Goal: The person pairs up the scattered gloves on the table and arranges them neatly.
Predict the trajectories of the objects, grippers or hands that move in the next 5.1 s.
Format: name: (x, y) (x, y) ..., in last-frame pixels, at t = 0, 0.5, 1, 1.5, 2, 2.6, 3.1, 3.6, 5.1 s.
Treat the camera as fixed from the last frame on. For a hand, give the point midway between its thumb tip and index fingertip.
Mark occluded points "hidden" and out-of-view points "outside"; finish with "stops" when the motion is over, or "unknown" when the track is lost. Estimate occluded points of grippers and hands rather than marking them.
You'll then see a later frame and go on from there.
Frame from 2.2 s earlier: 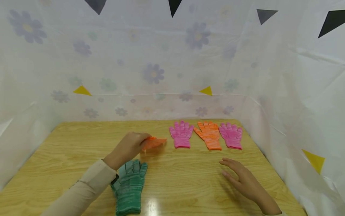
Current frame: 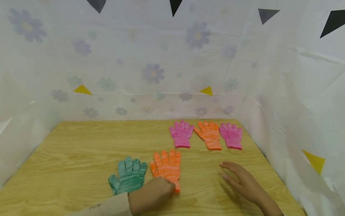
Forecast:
right hand: (223, 170) (222, 171) (222, 171) (222, 172) (222, 173) (222, 172) (219, 168) (215, 161) (209, 151)

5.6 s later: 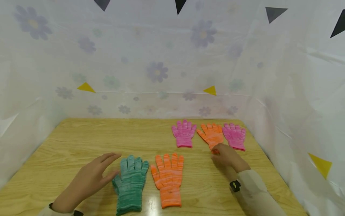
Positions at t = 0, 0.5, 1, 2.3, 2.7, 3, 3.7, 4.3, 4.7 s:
left hand: (122, 165) (123, 165) (123, 166) (123, 165) (118, 166) stops
right hand: (213, 154) (214, 155) (215, 153) (215, 151) (216, 150) (217, 149) (219, 149) stops

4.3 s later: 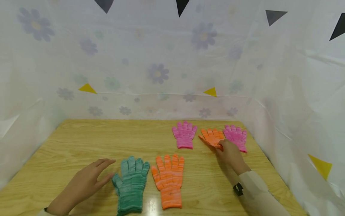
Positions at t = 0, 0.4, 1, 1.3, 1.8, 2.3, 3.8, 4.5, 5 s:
orange knit glove: (212, 139) (212, 141) (210, 146) (207, 148) (206, 150) (204, 151) (177, 149) (171, 158) (169, 166)
right hand: (220, 150) (220, 149) (218, 150) (216, 150) (214, 151) (214, 149) (186, 147) (179, 154) (178, 166)

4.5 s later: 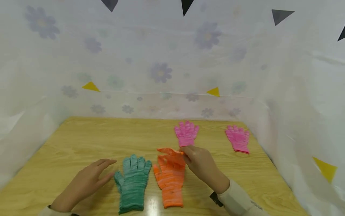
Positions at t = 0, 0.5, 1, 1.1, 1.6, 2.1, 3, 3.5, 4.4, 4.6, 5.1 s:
orange knit glove: (174, 157) (171, 165) (171, 170) (171, 172) (171, 170) (171, 170) (172, 174) stops
right hand: (182, 153) (180, 165) (174, 186) (174, 190) (180, 183) (177, 184) (172, 205) (168, 207) (166, 203) stops

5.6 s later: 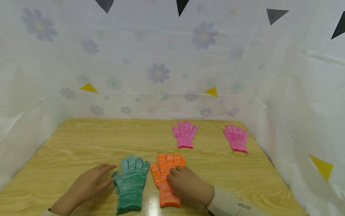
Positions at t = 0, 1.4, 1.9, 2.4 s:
left hand: (118, 173) (124, 170) (142, 161) (167, 150)
right hand: (172, 187) (175, 174) (199, 164) (216, 162)

